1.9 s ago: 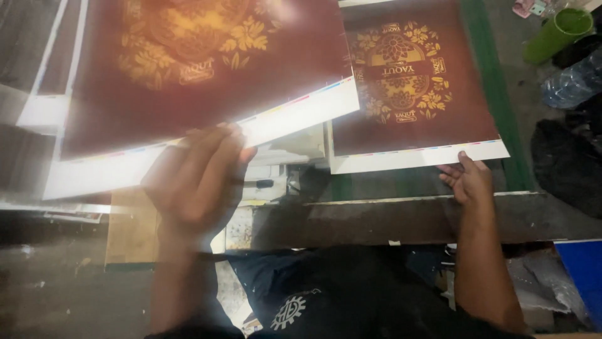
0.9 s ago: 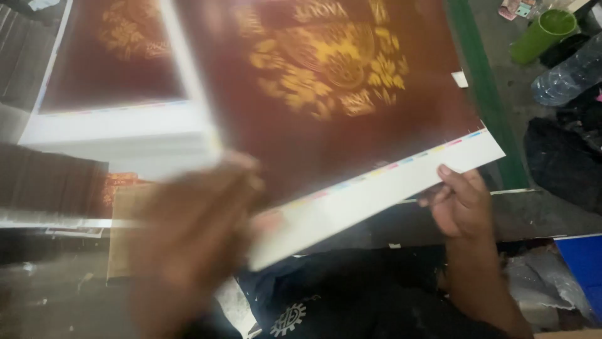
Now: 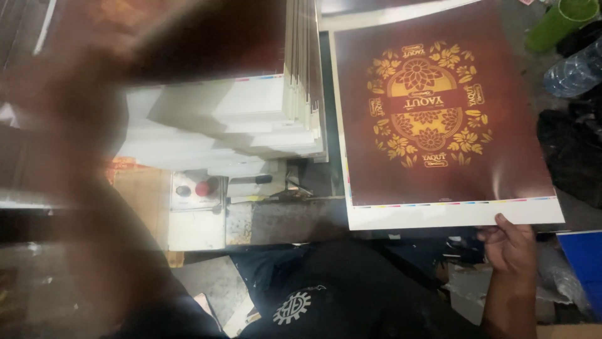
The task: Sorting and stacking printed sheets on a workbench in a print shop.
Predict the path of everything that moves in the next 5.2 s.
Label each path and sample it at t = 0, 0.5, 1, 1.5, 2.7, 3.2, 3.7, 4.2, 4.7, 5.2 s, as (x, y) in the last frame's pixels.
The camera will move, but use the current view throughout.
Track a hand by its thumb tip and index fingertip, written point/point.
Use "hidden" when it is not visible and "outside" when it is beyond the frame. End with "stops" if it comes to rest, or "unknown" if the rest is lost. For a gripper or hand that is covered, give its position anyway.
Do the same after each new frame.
maroon and gold printed sheet: (433, 108) (409, 89) (399, 53) (399, 53) (399, 53) hidden hidden hidden hidden hidden
maroon and gold printed sheet: (169, 33) (172, 44) (133, 30) (285, 51) (422, 116) (402, 77) (409, 46) stops
maroon and gold printed sheet: hidden hidden (247, 46) (247, 46) (188, 60) (186, 56) (205, 42) (338, 48) (423, 79) (436, 114)
maroon and gold printed sheet: hidden hidden hidden hidden hidden hidden (47, 54) (47, 54) (47, 54) (167, 47)
left hand: (143, 108)/(144, 101) (224, 126)/(224, 126) (192, 85)/(188, 85) (380, 165)/(369, 150) (181, 148)/(186, 138) (189, 163)/(187, 144) (185, 162)/(191, 149) (375, 191)/(365, 158) (234, 139)/(192, 104) (228, 138)/(206, 117)
right hand: (499, 217)/(500, 211) (462, 167)/(462, 159) (443, 162)/(445, 151) (410, 168)/(394, 140) (494, 210)/(498, 200) (464, 146)/(465, 136) (436, 152)/(437, 140) (427, 135)/(414, 111) (476, 188)/(475, 183) (481, 209)/(483, 197)

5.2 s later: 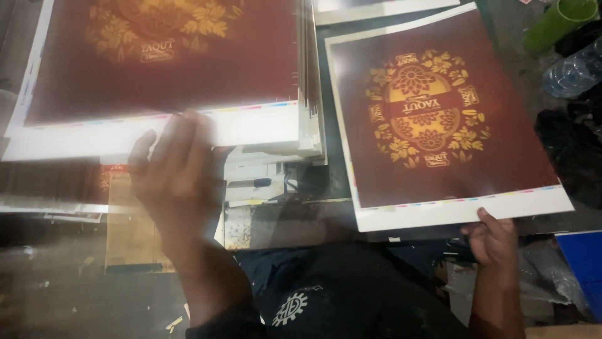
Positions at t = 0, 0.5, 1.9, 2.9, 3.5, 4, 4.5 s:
maroon and gold printed sheet: (435, 115) (401, 79) (470, 40) (470, 40) hidden hidden hidden
maroon and gold printed sheet: (165, 52) (161, 52) (299, 25) (408, 103) (466, 57) stops
maroon and gold printed sheet: hidden hidden (76, 37) (165, 58) (162, 50) (293, 52) (366, 68)
left hand: (225, 142)/(203, 121) (194, 134)/(196, 120) (356, 152)/(356, 137) (184, 148)/(193, 125) (171, 137)/(177, 126) (371, 170)/(354, 153) (284, 212)/(258, 185)
right hand: (481, 209)/(483, 197) (432, 154)/(433, 147) (392, 156)/(396, 118) (469, 183)/(472, 171) (452, 135)/(449, 136) (398, 169)/(388, 150) (452, 163)/(447, 153)

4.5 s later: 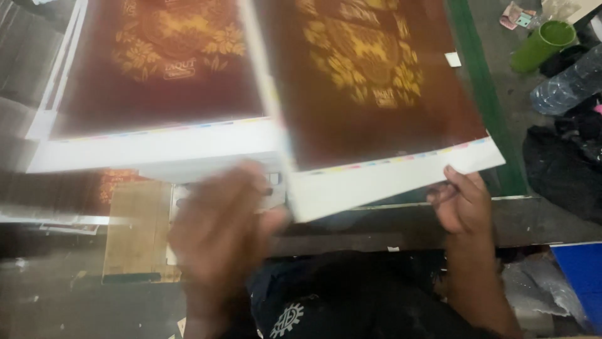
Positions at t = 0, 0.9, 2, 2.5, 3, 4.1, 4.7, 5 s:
maroon and gold printed sheet: (367, 75) (411, 110) hidden hidden (367, 28) hidden hidden hidden
maroon and gold printed sheet: (165, 57) (184, 72) (337, 49) (402, 75) (426, 120) (431, 64) hidden hidden
maroon and gold printed sheet: hidden hidden (113, 64) (113, 64) (192, 70) (231, 60) (347, 72) (418, 86)
left hand: (287, 209)/(262, 182) (227, 173)/(203, 144) (373, 170)/(374, 144) (272, 192)/(245, 161) (202, 156)/(198, 137) (266, 148)/(258, 136) (375, 265)/(360, 218) (257, 176)/(224, 143)
right hand: (451, 169)/(445, 159) (467, 194)/(466, 184) (422, 173)/(416, 140) (465, 180)/(461, 173) (490, 219)/(490, 218) (434, 163)/(428, 155) (434, 157)/(424, 149) (469, 194)/(468, 185)

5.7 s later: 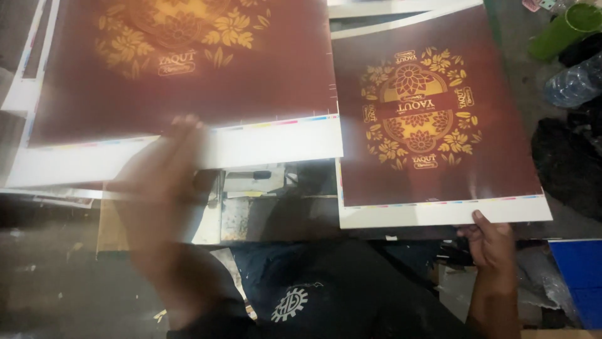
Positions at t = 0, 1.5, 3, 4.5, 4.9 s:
maroon and gold printed sheet: (183, 61) (329, 47) (408, 79) hidden hidden
maroon and gold printed sheet: hidden (102, 64) (159, 49) (416, 66) (442, 101)
left hand: (209, 159)/(195, 123) (397, 193)/(392, 162) (198, 126)/(190, 111) (249, 145)/(237, 126) (239, 120)/(208, 89)
right hand: (477, 212)/(478, 200) (430, 148)/(422, 129) (455, 159)/(460, 150) (473, 173)/(472, 164) (498, 205)/(507, 190)

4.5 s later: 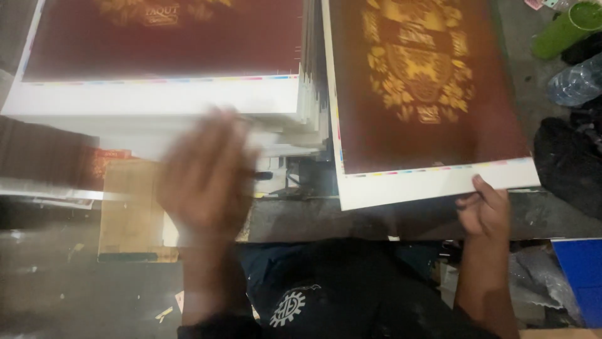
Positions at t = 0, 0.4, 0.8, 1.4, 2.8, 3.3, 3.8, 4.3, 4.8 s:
maroon and gold printed sheet: (423, 71) (447, 106) (420, 100) (412, 63) (412, 63) (412, 63) hidden hidden hidden
maroon and gold printed sheet: (165, 38) (165, 38) (167, 39) (161, 26) (449, 101) (417, 110) (408, 70) (449, 38) hidden
maroon and gold printed sheet: hidden hidden hidden (275, 64) (275, 64) (161, 39) (161, 32) (251, 41) (346, 54)
left hand: (257, 145)/(245, 126) (245, 119)/(216, 88) (219, 111)/(211, 100) (191, 84)/(198, 89) (242, 130)/(205, 92) (194, 100)/(198, 107) (195, 95)/(202, 111) (351, 133)/(340, 122) (403, 241)/(396, 207)
right hand: (476, 178)/(474, 170) (499, 211)/(509, 197) (467, 188)/(472, 178) (458, 162)/(453, 160) (505, 218)/(507, 206) (483, 197)/(481, 189) (470, 136)/(465, 134) (426, 156)/(421, 142) (447, 150)/(438, 147)

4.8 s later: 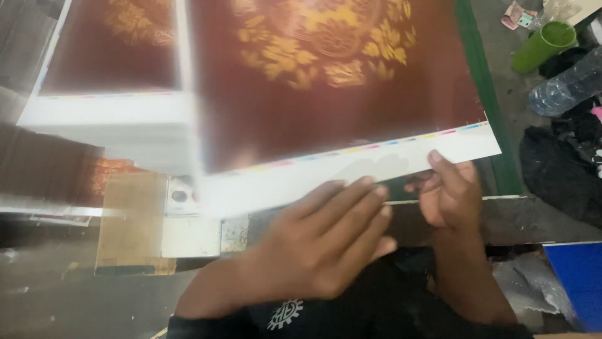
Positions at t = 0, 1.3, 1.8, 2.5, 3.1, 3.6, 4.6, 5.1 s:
maroon and gold printed sheet: (329, 66) (398, 94) (391, 63) (391, 63) (391, 63) (391, 63) hidden hidden
maroon and gold printed sheet: (118, 47) (154, 47) (160, 38) (314, 67) (426, 96) (404, 117) (408, 45) (408, 45)
maroon and gold printed sheet: hidden hidden (267, 78) (267, 78) (267, 78) (159, 57) (212, 34) (307, 54)
left hand: (391, 240)/(383, 207) (207, 112)/(208, 122) (206, 91)/(207, 108) (388, 237)/(378, 202) (253, 131)/(219, 94) (210, 144)/(215, 99) (277, 119)/(273, 114) (380, 224)/(371, 186)
right hand: (433, 153)/(425, 151) (452, 173)/(455, 165) (447, 168)/(439, 172) (426, 152)/(417, 141) (500, 213)/(505, 200) (483, 206)/(489, 192) (420, 160)/(416, 148) (409, 147)/(401, 128)

